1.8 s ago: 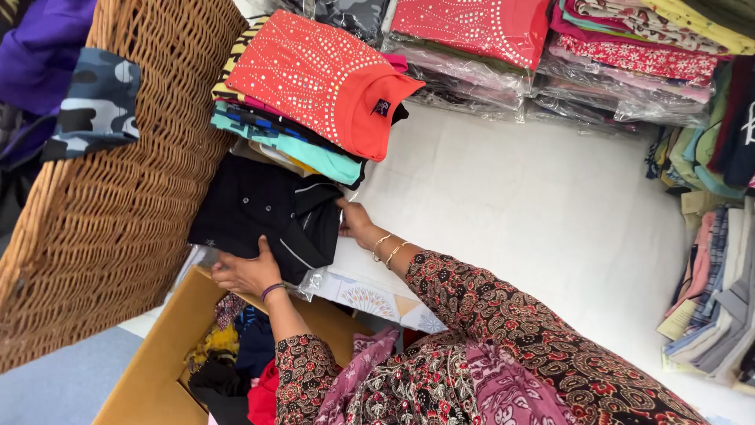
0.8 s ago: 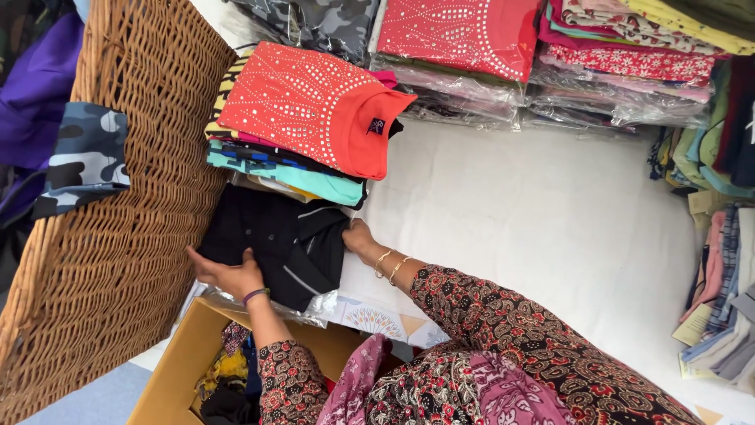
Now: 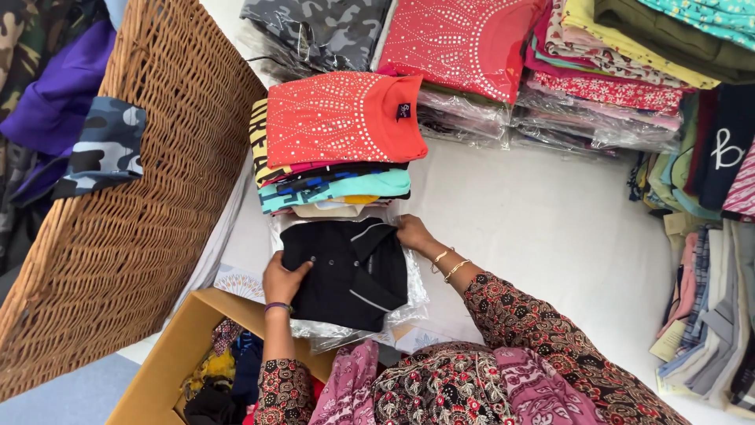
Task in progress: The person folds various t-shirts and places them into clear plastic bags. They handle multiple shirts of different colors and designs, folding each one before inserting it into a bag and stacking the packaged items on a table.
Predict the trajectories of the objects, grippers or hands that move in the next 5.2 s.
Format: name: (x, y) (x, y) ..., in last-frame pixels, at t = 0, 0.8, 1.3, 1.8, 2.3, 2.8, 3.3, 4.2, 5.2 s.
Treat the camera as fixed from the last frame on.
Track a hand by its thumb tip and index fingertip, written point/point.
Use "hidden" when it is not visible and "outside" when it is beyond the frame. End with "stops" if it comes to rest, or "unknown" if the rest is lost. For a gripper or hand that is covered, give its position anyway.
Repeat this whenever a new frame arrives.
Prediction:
black polo shirt: (342, 269) (261, 278) stops
stack of assorted folded t-shirts: (336, 175) (392, 208) (453, 219) (469, 216) (466, 214) (451, 209) (349, 194) (294, 168) (306, 158)
coral studded t-shirt: (344, 118) (401, 146) (466, 151) (484, 157) (483, 156) (477, 169) (367, 138) (308, 117) (308, 98)
pink and yellow folded t-shirts: (301, 169) (383, 198) (448, 210) (467, 221) (490, 92) (487, 104) (393, 75) (378, 72) (378, 72)
pile of clear plastic bags: (395, 301) (419, 298) (465, 304) (468, 291) (468, 291) (468, 291) (468, 291) (452, 253) (593, 276)
clear plastic bag: hidden hidden hidden hidden hidden hidden (367, 292) (367, 292) (482, 264)
left hand: (311, 264)/(288, 253) (299, 212)/(295, 207) (379, 188)/(380, 180) (414, 205)/(377, 200) (404, 201)/(391, 201) (362, 191)/(391, 179) (247, 153)/(269, 147) (342, 150)/(309, 114) (505, 291)/(498, 236)
right hand: (401, 231)/(396, 222) (450, 238)/(460, 242) (513, 243)/(521, 245) (573, 185)/(560, 177) (583, 154)/(535, 165) (523, 193)/(516, 188) (407, 180)/(402, 171) (508, 220)/(547, 202) (639, 300)/(696, 288)

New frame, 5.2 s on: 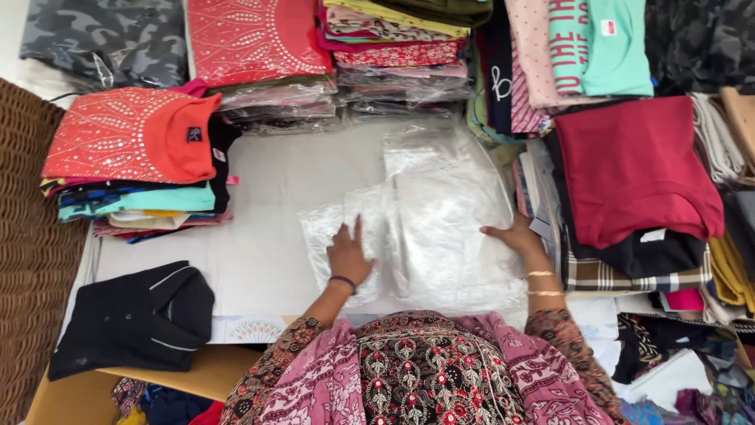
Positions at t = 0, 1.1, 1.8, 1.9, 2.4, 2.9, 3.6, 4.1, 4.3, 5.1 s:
coral studded t-shirt: (136, 135) (136, 135) (136, 135) (136, 135) (136, 135) (136, 135) (136, 135) (137, 135) (135, 137) (335, 200)
clear plastic bag: hidden (366, 177) (356, 199) (356, 198) (303, 207) (303, 194) (305, 210) stops
clear plastic bag: (346, 242) (336, 292) stops
left hand: (379, 261)/(358, 215) (355, 219)/(360, 189) (365, 214)/(351, 198) (366, 210)/(347, 186) (334, 227)/(340, 218) (326, 241)/(328, 218) (95, 155)/(52, 192) (52, 153)/(34, 158) (100, 129)/(37, 148) (306, 197)/(293, 189)
right hand: (485, 231)/(520, 207) (384, 244)/(379, 233) (370, 247)/(372, 205) (372, 223)/(364, 207) (366, 216)/(362, 212) (379, 212)/(391, 177) (388, 231)/(398, 194) (393, 248)/(396, 216) (395, 244)/(396, 215) (385, 167)/(358, 182)

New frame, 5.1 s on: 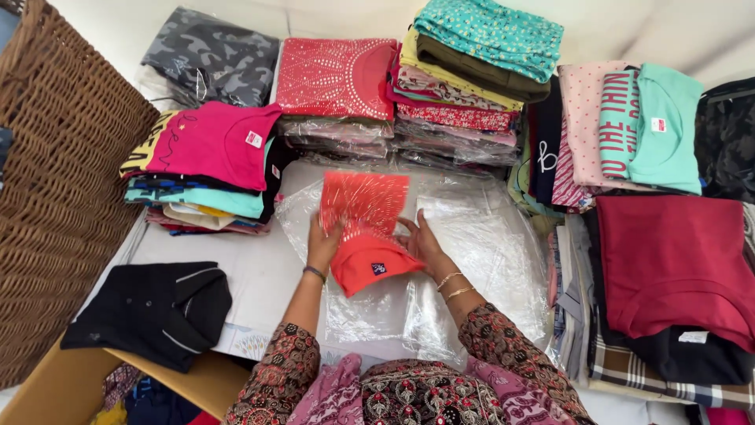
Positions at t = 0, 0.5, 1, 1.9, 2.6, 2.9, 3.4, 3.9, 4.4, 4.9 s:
coral studded t-shirt: (366, 230) (371, 233) (393, 237) (365, 238) (360, 235) (391, 256) (340, 214) (333, 216) (340, 218) (333, 213)
clear plastic bag: (336, 224) (336, 224) (333, 229) (361, 229) (360, 236) (393, 257) (341, 217) (334, 218) (341, 220) (333, 215)
left hand: (343, 220)/(333, 210) (396, 284)/(394, 268) (358, 271)/(356, 267) (401, 267)/(409, 252) (370, 288)/(380, 268) (345, 260)/(361, 239) (309, 258)/(320, 249) (307, 273)/(314, 271) (340, 273)/(340, 260) (311, 203)/(313, 204)
right hand: (420, 209)/(392, 218) (374, 253)/(376, 236) (423, 263)/(415, 248) (399, 273)/(396, 263) (460, 256)/(452, 238) (420, 268)/(441, 201) (390, 234)/(387, 215) (399, 271)/(389, 256) (395, 238)/(392, 225) (418, 235)/(417, 224)

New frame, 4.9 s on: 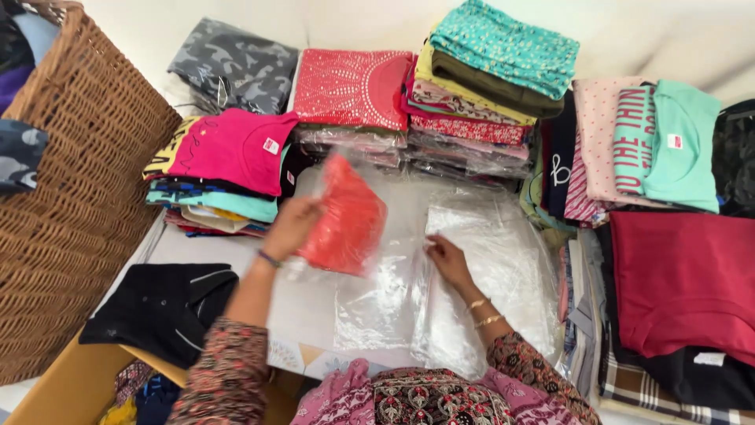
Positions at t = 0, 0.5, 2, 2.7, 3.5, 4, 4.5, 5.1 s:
coral studded t-shirt: (344, 222) (276, 23) (350, 77) stops
pink and yellow folded t-shirts: (226, 149) (226, 149) (226, 149) (226, 149) (226, 149) (237, 138) (228, 137) (311, 240)
clear plastic bag: (344, 224) (276, 25) (352, 77) stops
clear plastic bag: (375, 301) (375, 301) (374, 262) (348, 283) (346, 247) stops
left hand: (323, 211)/(324, 212) (286, 18)/(283, 28) (343, 255)/(328, 233) (323, 253)/(334, 235) (166, 153)/(149, 157) (187, 130)/(178, 130) (203, 135)/(198, 125) (349, 237)/(344, 231)
right hand: (428, 246)/(427, 235) (428, 269)/(425, 261) (392, 300)/(403, 256) (407, 273)/(409, 243) (412, 279)/(422, 252) (402, 283)/(400, 269) (404, 283)/(400, 272) (428, 231)/(401, 231)

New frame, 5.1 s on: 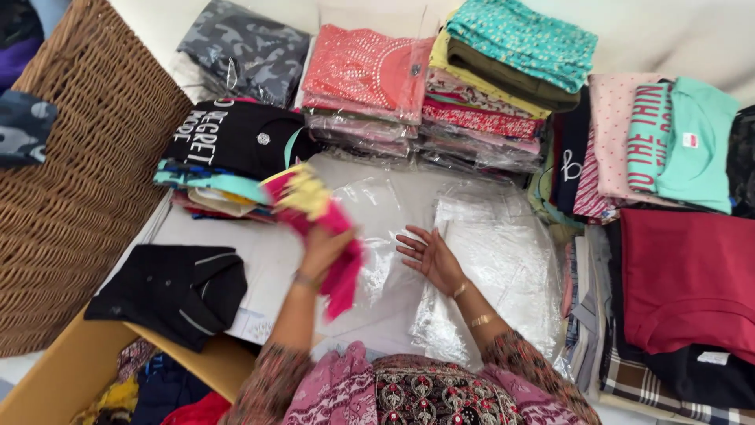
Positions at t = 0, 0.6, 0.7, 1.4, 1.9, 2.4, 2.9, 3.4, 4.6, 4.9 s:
pink and yellow folded t-shirts: (319, 233) (385, 234) (390, 232) (466, 248) (482, 259) (468, 264) (475, 262) (414, 294) (365, 254) (351, 251)
clear plastic bag: (366, 236) (366, 236) (366, 236) (340, 225) (353, 206) (331, 256) (312, 249) (359, 225) (329, 266) (322, 276)
left hand: (354, 231)/(349, 225) (370, 267)/(361, 250) (390, 276)/(383, 252) (362, 264)/(348, 271) (334, 231)/(330, 203) (298, 280)/(229, 278) (336, 273)/(335, 271) (376, 258)/(375, 248) (405, 295)/(410, 279) (401, 298)/(407, 282)
right hand: (434, 226)/(406, 226) (392, 243)/(396, 218) (380, 243)/(386, 228) (458, 246)/(460, 236) (475, 255)/(477, 243) (461, 259)/(462, 251) (465, 261)/(467, 250) (421, 306)/(412, 296) (384, 267)/(381, 269) (359, 263)/(361, 259)

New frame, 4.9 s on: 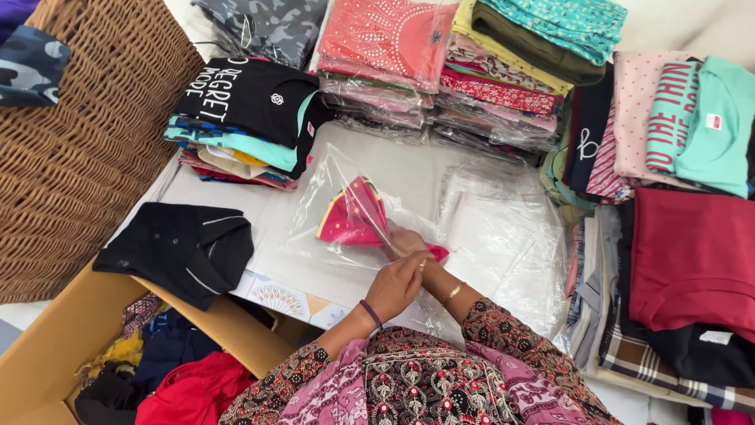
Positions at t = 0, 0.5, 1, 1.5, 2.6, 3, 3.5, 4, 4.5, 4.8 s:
pink and yellow folded t-shirts: (368, 222) (363, 232) (371, 233) (378, 232) (368, 212) (401, 216) (370, 219) (387, 202) (385, 190) (394, 202)
clear plastic bag: (366, 222) (371, 237) (374, 241) (381, 235) (372, 221) (404, 210) (371, 222) (387, 208) (387, 192) (395, 203)
left hand: (421, 267)/(429, 252) (318, 245)/(289, 225) (352, 249)/(323, 237) (352, 257)/(342, 235) (346, 279)/(360, 249) (342, 236)/(363, 213) (313, 208)/(329, 190) (359, 278)/(364, 255) (337, 233)/(345, 231) (353, 251)/(359, 250)
right hand: (376, 234)/(377, 231) (374, 241)/(372, 234) (375, 248)/(370, 218) (404, 247)/(392, 225) (375, 283)/(369, 249) (468, 233)/(486, 183) (431, 194)/(431, 185) (442, 247)/(432, 233) (450, 223)/(445, 214) (454, 230)/(450, 230)

